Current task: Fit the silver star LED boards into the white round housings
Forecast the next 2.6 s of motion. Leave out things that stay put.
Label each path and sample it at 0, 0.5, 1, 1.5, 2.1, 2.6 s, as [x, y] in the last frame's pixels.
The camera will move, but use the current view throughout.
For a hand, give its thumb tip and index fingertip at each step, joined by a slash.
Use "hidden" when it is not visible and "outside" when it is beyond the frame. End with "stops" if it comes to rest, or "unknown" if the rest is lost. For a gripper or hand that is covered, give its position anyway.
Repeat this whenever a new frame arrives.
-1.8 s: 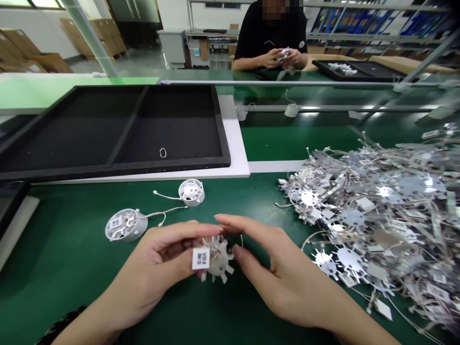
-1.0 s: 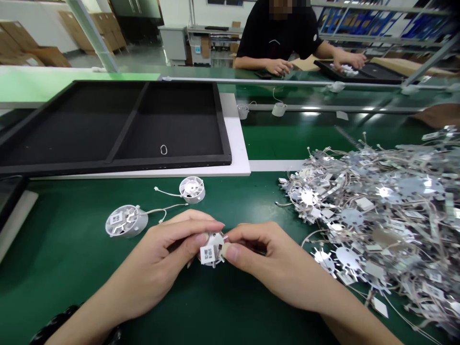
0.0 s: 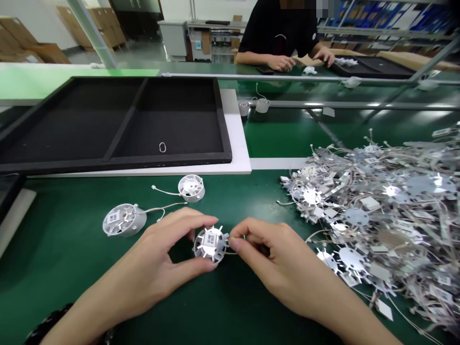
silver star LED board with wire: [213, 243] [209, 246] [213, 255] stops
white round housing: [207, 249] [210, 249] [213, 258] stops
left hand: [214, 256]/[220, 226] [203, 255]/[220, 233] [208, 268]/[221, 245] [207, 274]/[220, 240] [210, 271]/[227, 252] [210, 281]/[226, 244]
right hand: [233, 239]/[231, 258] [231, 253]/[234, 266] [236, 253]/[236, 264] [238, 253]/[240, 267] [236, 255]/[238, 268] [236, 256]/[246, 272]

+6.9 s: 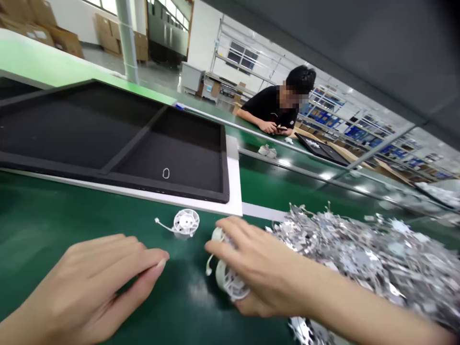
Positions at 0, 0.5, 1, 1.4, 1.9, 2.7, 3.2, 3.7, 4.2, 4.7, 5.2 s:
white round housing: [233, 278] [215, 312] [219, 309] [216, 317] [217, 317] [205, 329] [205, 327] [204, 329] [206, 335] stops
white round housing: [224, 241] [207, 259] stops
silver star LED board with wire: hidden hidden hidden hidden hidden hidden hidden hidden [261, 300] [222, 342] [198, 298]
right hand: [234, 297]/[209, 243] outside/[220, 278] outside/[214, 294] [214, 343]/outside [247, 298]/[244, 313] [227, 317]/[228, 326] [286, 273]/[288, 266] [347, 274]/[349, 278] [330, 318]/[328, 329] outside [254, 282]/[252, 307]

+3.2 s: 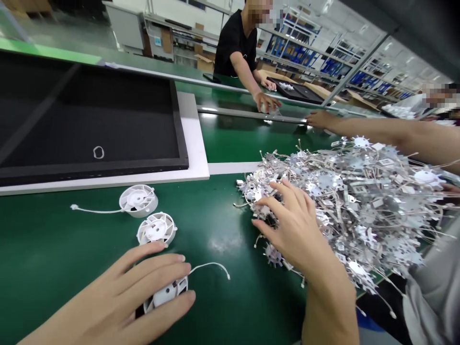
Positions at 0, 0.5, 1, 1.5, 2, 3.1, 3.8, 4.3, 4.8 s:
white round housing: [167, 291] [167, 292] [159, 302] stops
silver star LED board with wire: hidden hidden [187, 258] [139, 317] [131, 277] [165, 290] [170, 289] [177, 284] [183, 263]
left hand: [170, 322]/[189, 299] [155, 323]/[178, 305] [171, 301]/[173, 246] [160, 301]/[172, 275] [139, 300]/[131, 256] [166, 311]/[178, 259] [164, 308]/[175, 265] [167, 302]/[181, 248] [151, 279]/[175, 250]
right hand: [258, 216]/[258, 209] [298, 199]/[297, 203] [262, 250]/[255, 263] [230, 300]/[224, 319] [210, 237]/[213, 258] [191, 265]/[172, 278] [183, 280]/[178, 293] [184, 283]/[183, 302] [173, 290]/[195, 305]

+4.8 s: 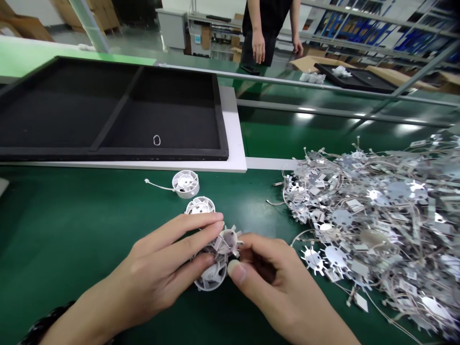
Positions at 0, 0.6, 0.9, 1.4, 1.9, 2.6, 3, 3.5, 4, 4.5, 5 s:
white round housing: [210, 271] [210, 271] [210, 271] [210, 271] [207, 271] [206, 273] [208, 274] [207, 278] [209, 255] [214, 253] [213, 254]
silver star LED board with wire: [227, 242] [216, 257] [214, 262] [213, 248] [210, 269] [210, 274] [210, 275] [208, 279] [210, 256] [214, 253] [213, 253]
left hand: [201, 249]/[222, 229] [216, 276]/[230, 230] [224, 293]/[221, 240] [215, 262]/[222, 226] [222, 280]/[209, 257] [219, 299]/[206, 263] [220, 302]/[211, 266] [218, 314]/[210, 267] [207, 265]/[219, 245] [208, 261]/[219, 252] [204, 259]/[215, 260]
right hand: [220, 262]/[237, 281] [216, 272]/[227, 297] [225, 263]/[246, 300] [232, 240]/[218, 254] [219, 251]/[225, 273] [220, 253]/[226, 268] [220, 254]/[225, 267] [219, 256]/[222, 271] [230, 247]/[225, 263] [237, 257]/[233, 266] [238, 258]/[233, 269]

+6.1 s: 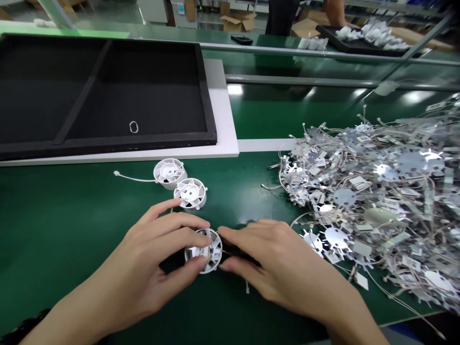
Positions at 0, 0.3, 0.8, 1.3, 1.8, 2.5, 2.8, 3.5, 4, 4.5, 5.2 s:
white round housing: [204, 251] [205, 251] [208, 253] [211, 255] [206, 262] [207, 289] stops
white round housing: [190, 194] [190, 194] [190, 194] [190, 194] [190, 194] [190, 194] [198, 196] [206, 201] [201, 223] [192, 221] [191, 221]
silver star LED board with wire: [204, 250] [204, 250] [207, 252] [210, 256] [205, 262] [206, 291] stops
left hand: [202, 249]/[212, 246] [201, 248]/[213, 246] [212, 264]/[215, 241] [174, 239]/[190, 244] [176, 226]/[188, 231] [183, 235]/[208, 238] [175, 213]/[180, 185] [181, 227]/[195, 210] [196, 235]/[211, 209] [195, 229]/[204, 201] [198, 234]/[194, 200]
right hand: [219, 261]/[219, 256] [236, 250]/[239, 267] [241, 248]/[245, 267] [228, 263]/[226, 243] [197, 286]/[206, 252] [220, 214]/[214, 204] [197, 218]/[207, 174] [214, 220]/[213, 180] [222, 213]/[215, 216] [220, 223]/[212, 232] [276, 182]/[274, 182]

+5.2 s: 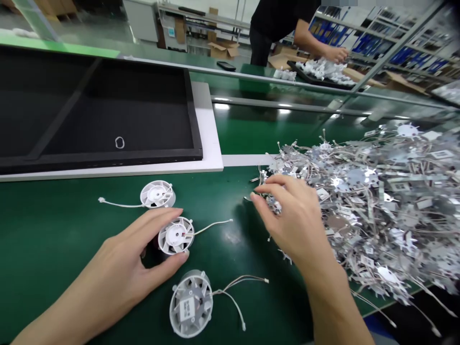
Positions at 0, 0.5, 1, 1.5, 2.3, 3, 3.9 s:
white round housing: [176, 237] [176, 236] [170, 228] [170, 228] [170, 228] [166, 243] [172, 242]
silver star LED board with wire: hidden [272, 189] [192, 256] [177, 252] [181, 235] stops
left hand: [183, 250]/[180, 215] [158, 237]/[168, 227] [188, 295]/[188, 228] [187, 260]/[188, 229] [174, 239]/[178, 224] [170, 245]/[185, 223] [177, 250]/[192, 231]
right hand: [255, 195]/[254, 195] [285, 183]/[283, 190] [212, 232]/[214, 248] [209, 248]/[199, 226] [201, 234]/[195, 239] [200, 235]/[189, 234] [207, 235]/[200, 240]

